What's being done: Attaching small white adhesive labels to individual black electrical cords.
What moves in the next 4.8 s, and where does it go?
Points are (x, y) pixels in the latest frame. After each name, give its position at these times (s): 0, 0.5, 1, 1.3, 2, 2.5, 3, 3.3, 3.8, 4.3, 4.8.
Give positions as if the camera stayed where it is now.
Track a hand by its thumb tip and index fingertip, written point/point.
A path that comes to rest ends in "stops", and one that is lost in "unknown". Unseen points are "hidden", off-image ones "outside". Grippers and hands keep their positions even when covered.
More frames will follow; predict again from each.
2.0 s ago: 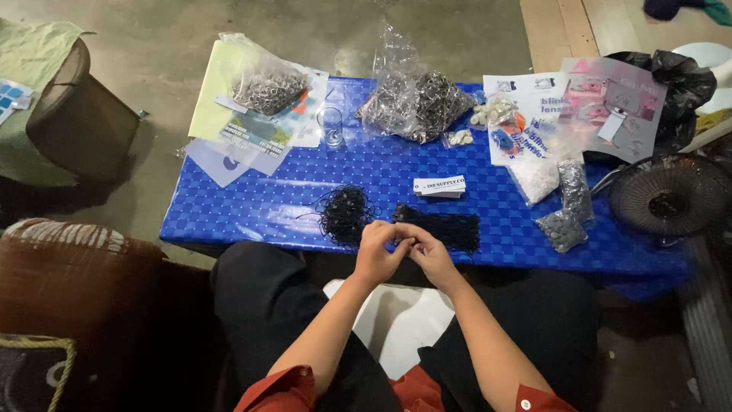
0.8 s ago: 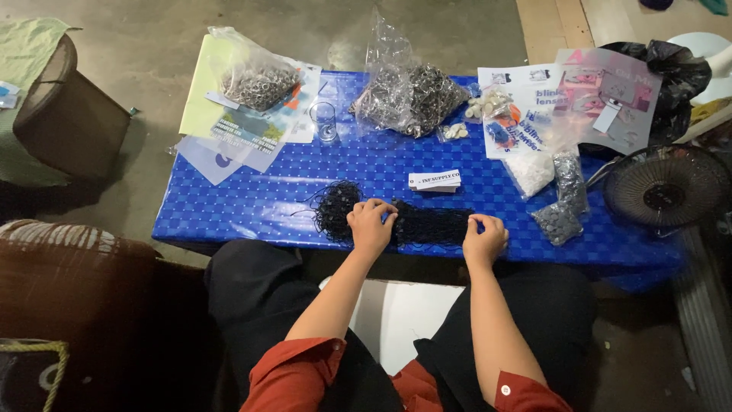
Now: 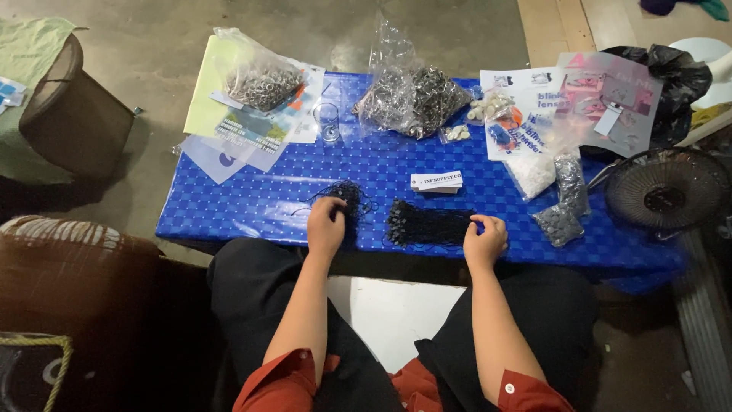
thin black cord: hidden hidden (366, 211) (372, 213) (415, 224) (436, 220) (433, 223) hidden hidden hidden hidden
thin black cord: hidden hidden hidden hidden hidden hidden hidden hidden hidden (371, 220) (399, 224)
left hand: (337, 213)/(346, 206) (353, 213)/(359, 205) (370, 212)/(372, 207) (373, 218)/(374, 213) (393, 224)/(395, 221) (390, 223)/(392, 220) (390, 225)/(390, 220) (371, 214)/(367, 208) (372, 225)/(370, 222) (373, 226)/(375, 221) (401, 226)/(400, 226)
right hand: (474, 226)/(472, 222) (472, 225)/(471, 221) (470, 225)/(469, 219) (467, 223)/(464, 218) (430, 230)/(429, 231) (479, 226)/(480, 226) (474, 230)/(475, 229) (475, 229)/(476, 226) (475, 228)/(476, 226) (474, 229)/(474, 226) (445, 224)/(442, 213)

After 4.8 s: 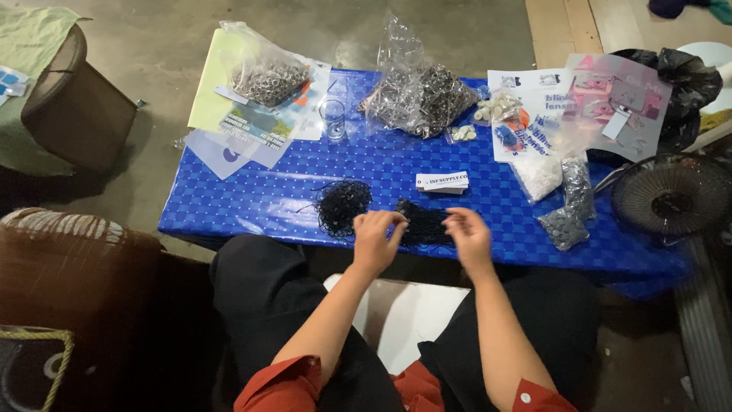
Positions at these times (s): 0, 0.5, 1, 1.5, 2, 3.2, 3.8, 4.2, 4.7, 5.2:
thin black cord: (403, 222) (408, 226) (435, 217) (435, 219) hidden hidden hidden hidden hidden hidden
thin black cord: hidden hidden hidden hidden (373, 225) (418, 234) (436, 221) (443, 222) hidden hidden
left hand: (405, 224)/(404, 224) (394, 213)/(396, 211) (395, 222)/(398, 217) (394, 222)/(395, 214) (381, 240)/(380, 239) (406, 239)/(409, 235) (397, 230)/(402, 227) (407, 227)/(410, 225) (362, 216)/(367, 210) (362, 219)/(363, 217)
right hand: (449, 223)/(445, 212) (420, 234)/(419, 232) (479, 216)/(474, 214) (473, 228)/(475, 229) (474, 226)/(477, 224) (428, 229)/(424, 235) (475, 218)/(469, 218) (483, 224)/(479, 224) stops

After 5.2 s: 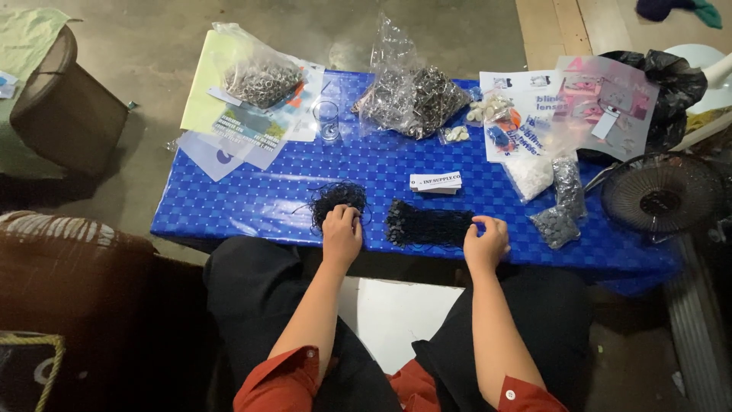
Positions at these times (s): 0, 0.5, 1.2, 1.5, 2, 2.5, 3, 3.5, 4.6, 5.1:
thin black cord: hidden (369, 211) (402, 237) (393, 235) (384, 230) hidden hidden hidden hidden hidden
thin black cord: hidden hidden hidden hidden hidden hidden hidden hidden (370, 213) (421, 232)
left hand: (357, 220)/(357, 218) (369, 217)/(376, 210) (402, 240)/(407, 234) (392, 228)/(397, 224) (386, 230)/(388, 223) (369, 224)/(373, 214) (354, 224)/(357, 214) (349, 226)/(350, 208) (368, 224)/(372, 211) (420, 240)/(421, 239)
right hand: (473, 227)/(474, 223) (445, 226)/(438, 225) (402, 249)/(395, 242) (395, 251)/(389, 240) (394, 248)/(390, 233) (407, 250)/(401, 231) (406, 251)/(398, 231) (416, 245)/(410, 225) (445, 236)/(435, 216) (424, 233)/(421, 223)

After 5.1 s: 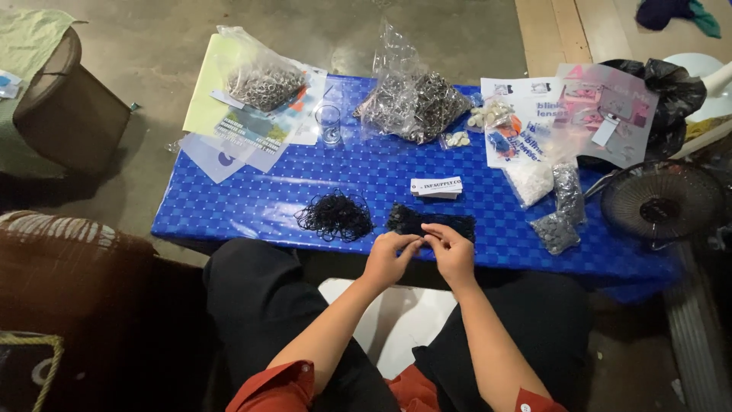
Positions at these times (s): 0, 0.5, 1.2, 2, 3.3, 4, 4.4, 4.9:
thin black cord: (422, 236) (432, 220) (436, 221) hidden hidden hidden hidden hidden
thin black cord: hidden hidden hidden (353, 216) (424, 228) hidden hidden hidden
thin black cord: hidden hidden hidden hidden hidden (366, 220) (371, 228) (402, 241)
left hand: (421, 243)/(422, 242) (401, 221)/(404, 216) (400, 217)/(396, 216) (354, 217)/(353, 215) (385, 231)/(387, 227) (366, 228)/(369, 222) (371, 233)/(372, 231) (409, 246)/(408, 242)
right hand: (425, 237)/(422, 226) (462, 221)/(463, 225) (469, 230)/(472, 229) (472, 227)/(469, 226) (467, 229)/(464, 229) (477, 236)/(477, 232) (471, 230)/(466, 227) (398, 252)/(392, 233)

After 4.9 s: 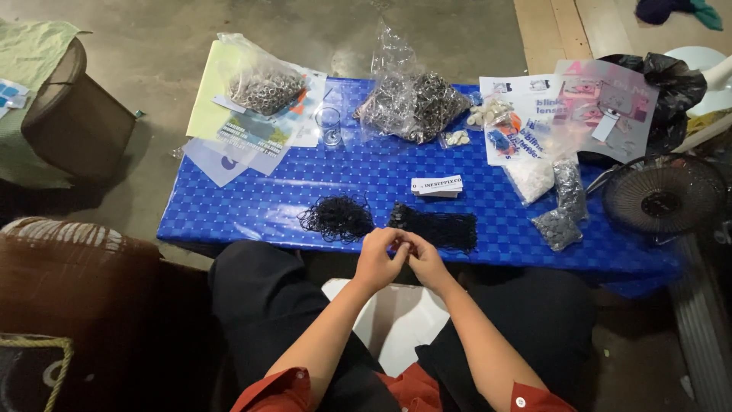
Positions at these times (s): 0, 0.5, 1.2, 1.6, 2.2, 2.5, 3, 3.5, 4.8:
thin black cord: (401, 241) (393, 236) (426, 221) (433, 217) hidden hidden hidden hidden hidden
thin black cord: hidden hidden hidden hidden hidden hidden (346, 220) (365, 216) (388, 235)
left hand: (408, 246)/(407, 242) (388, 229)/(389, 225) (386, 224)/(385, 220) (394, 215)/(393, 214) (345, 218)/(351, 216) (349, 226)/(350, 219) (352, 229)/(350, 224) (365, 221)/(368, 217) (384, 243)/(387, 238)
right hand: (398, 252)/(391, 234) (399, 246)/(395, 243) (467, 226)/(466, 225) (473, 226)/(471, 226) (472, 227)/(472, 222) (472, 228)/(470, 223) (469, 229)/(467, 223) (442, 233)/(435, 228) (389, 237)/(387, 235)

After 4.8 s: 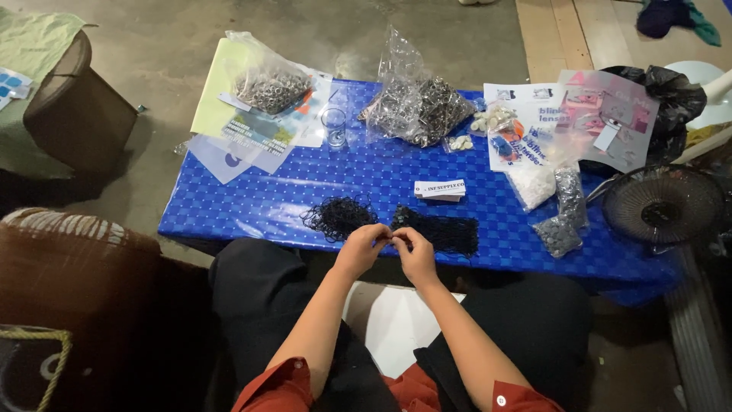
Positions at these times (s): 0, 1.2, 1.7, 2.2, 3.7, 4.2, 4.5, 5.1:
thin black cord: (391, 235) (373, 230) (381, 229) (405, 227) (438, 225) hidden hidden hidden
thin black cord: hidden hidden hidden hidden hidden hidden (350, 205) (381, 219)
left hand: (387, 243)/(390, 238) (370, 231)/(371, 230) (365, 225)/(369, 224) (403, 232)/(409, 222) (401, 223)/(403, 221) (346, 201)/(348, 196) (350, 207)/(351, 203) (380, 222)/(380, 217)
right hand: (392, 237)/(390, 235) (378, 234)/(378, 227) (390, 231)/(387, 230) (411, 222)/(409, 221) (472, 233)/(476, 230) (472, 234)/(479, 229) (474, 234)/(479, 229) (413, 232)/(411, 227)

